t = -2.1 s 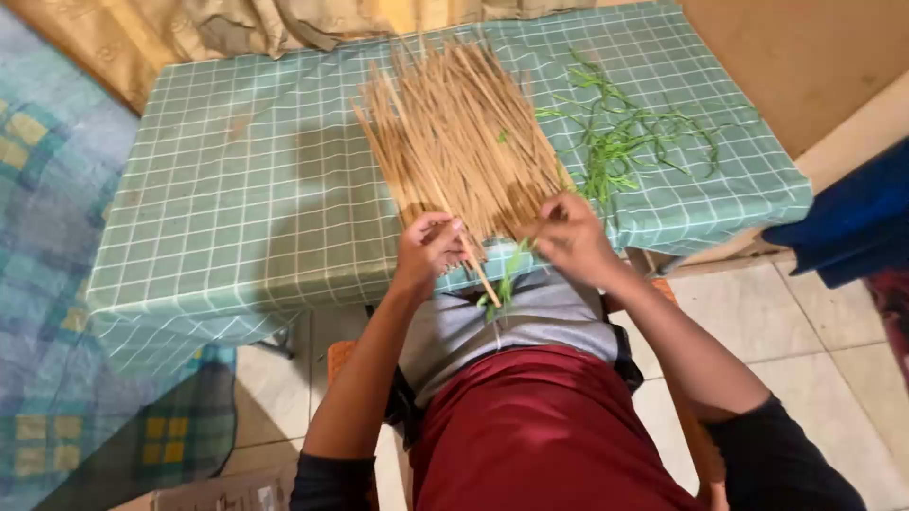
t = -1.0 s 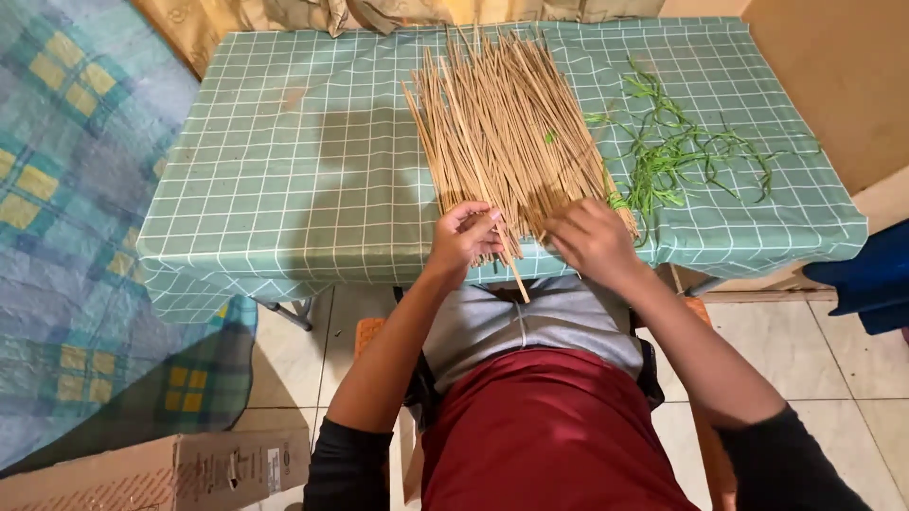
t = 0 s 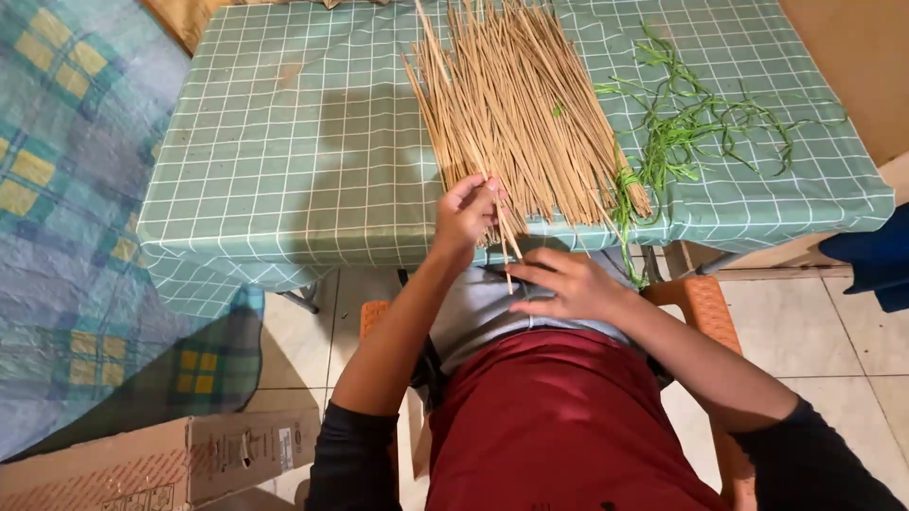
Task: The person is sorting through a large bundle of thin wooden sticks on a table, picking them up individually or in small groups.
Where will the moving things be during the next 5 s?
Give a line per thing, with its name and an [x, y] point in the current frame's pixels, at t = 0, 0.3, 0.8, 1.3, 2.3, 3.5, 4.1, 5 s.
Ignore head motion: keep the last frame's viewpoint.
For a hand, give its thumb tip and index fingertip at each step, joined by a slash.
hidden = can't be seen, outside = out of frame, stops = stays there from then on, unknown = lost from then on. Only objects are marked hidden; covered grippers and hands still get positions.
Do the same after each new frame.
small bunch of thin wooden sticks: [466, 135] [479, 149] [496, 148] [440, 141] [473, 152] [487, 112] [476, 124] [492, 101]
left hand: [495, 181]/[493, 178] [500, 183]/[513, 184] [494, 186]/[518, 190] [462, 176]/[486, 182] [502, 189]/[509, 184] [498, 178]/[521, 171] [486, 171]/[503, 166] [503, 190]/[514, 179]
right hand: [514, 308]/[513, 276] [510, 299]/[507, 272] [518, 296]/[511, 247] [580, 285]/[581, 236] [527, 282]/[532, 281] [530, 261]/[534, 244] [548, 227]/[544, 225] [570, 244]/[562, 237]

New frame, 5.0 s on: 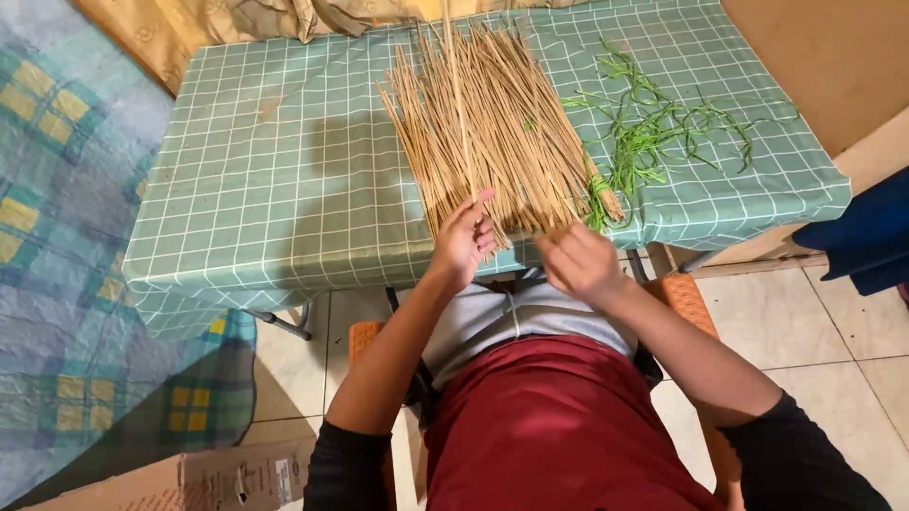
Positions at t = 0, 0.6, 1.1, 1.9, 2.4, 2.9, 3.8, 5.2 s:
small bunch of thin wooden sticks: [462, 121] [449, 142] [504, 143] [458, 130] [441, 127] [445, 129] [463, 129] [451, 135]
left hand: [478, 204]/[489, 193] [490, 202]/[504, 218] [498, 206]/[522, 230] [472, 200]/[489, 220] [471, 197]/[489, 215] [490, 205]/[495, 210] [481, 199]/[512, 214] [475, 198]/[501, 214]
right hand: [548, 251]/[540, 246] [506, 294]/[497, 289] [503, 284]/[512, 259] [537, 230]/[533, 221] [551, 222]/[549, 221] [551, 239]/[553, 246] [503, 294]/[495, 291] [544, 248]/[543, 249]

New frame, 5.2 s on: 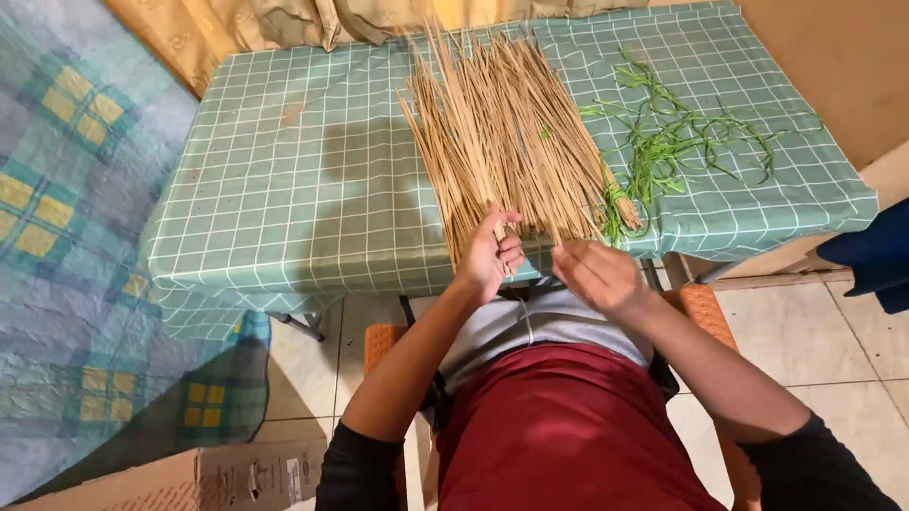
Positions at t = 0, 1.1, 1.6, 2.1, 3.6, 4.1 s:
small bunch of thin wooden sticks: [469, 142] [473, 140] [483, 136] [510, 136] [473, 137] [489, 143]
left hand: [491, 204]/[516, 221] [496, 206]/[511, 219] [490, 206]/[518, 219] [506, 214]/[523, 243] [495, 209]/[506, 215] [499, 214]/[528, 222]
right hand: [559, 255]/[558, 256] [513, 309]/[509, 302] [522, 281]/[542, 274] [545, 234]/[548, 216] [576, 239]/[575, 234] [527, 313]/[531, 316]

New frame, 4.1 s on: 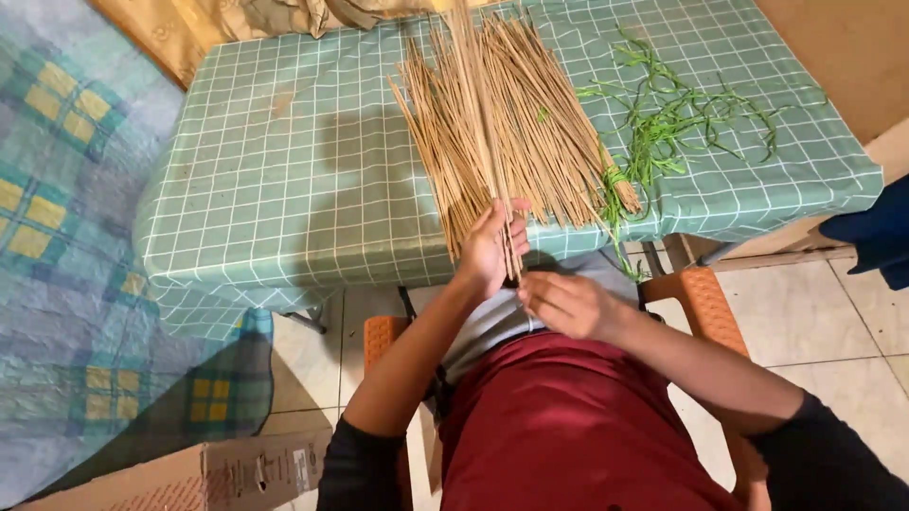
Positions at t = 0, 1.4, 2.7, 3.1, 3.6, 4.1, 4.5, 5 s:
small bunch of thin wooden sticks: [483, 128] [535, 134] [474, 57] [478, 78] [459, 129] [459, 141] [481, 139] [488, 143]
left hand: [495, 201]/[525, 208] [523, 218]/[537, 256] [479, 94]/[497, 115] [484, 117]/[500, 142] [460, 193]/[477, 217] [472, 203]/[490, 219] [498, 215]/[518, 230] [504, 214]/[517, 224]
right hand: [526, 300]/[530, 304] [554, 120]/[510, 125] [466, 457]/[477, 452] [485, 389]/[517, 394] [548, 229]/[540, 225] [566, 242]/[566, 249] [518, 297]/[523, 298] [517, 293]/[524, 297]

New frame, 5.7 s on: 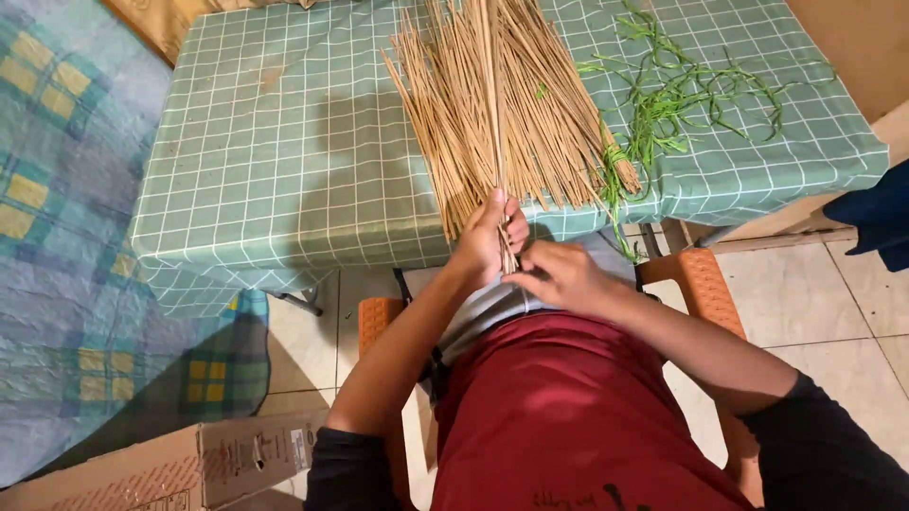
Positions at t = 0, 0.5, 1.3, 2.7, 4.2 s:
small bunch of thin wooden sticks: [493, 121] [482, 118] [457, 107] [492, 100] [459, 107]
left hand: [494, 187]/[515, 210] [477, 183]/[505, 206] [462, 178]/[485, 199] [489, 192]/[522, 214] [464, 183]/[490, 209]
right hand: [512, 277]/[530, 272] [511, 286]/[521, 273] [552, 230]/[529, 197] [508, 291]/[514, 291] [595, 218]/[601, 214]

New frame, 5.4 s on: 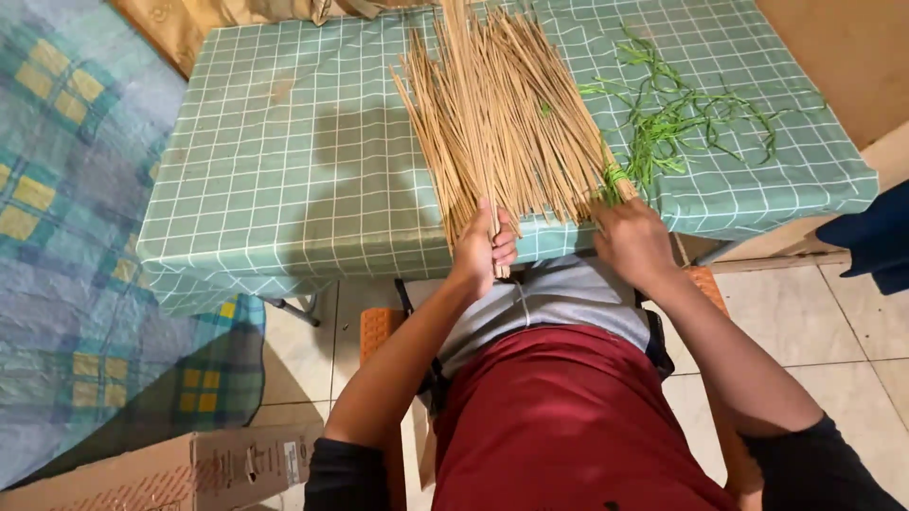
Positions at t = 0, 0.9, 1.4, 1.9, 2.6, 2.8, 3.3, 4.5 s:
small bunch of thin wooden sticks: [473, 135] [481, 138] [468, 145] [457, 146] [445, 146] [469, 149] [472, 149] [469, 136]
thin wooden stick: hidden [517, 209] [486, 193] [465, 187] [439, 166] hidden hidden hidden
left hand: [478, 199]/[504, 218] [481, 202]/[514, 218] [498, 205]/[510, 220] [453, 195]/[489, 233] [448, 201]/[490, 234] [467, 205]/[501, 242] [474, 208]/[504, 245] [464, 200]/[507, 229]
right hand: [595, 235]/[594, 218] [522, 300]/[515, 306] [510, 289]/[506, 289] [502, 330]/[496, 303] [509, 308]/[521, 313] [508, 294]/[527, 303] [513, 305]/[529, 304] [547, 288]/[537, 276]

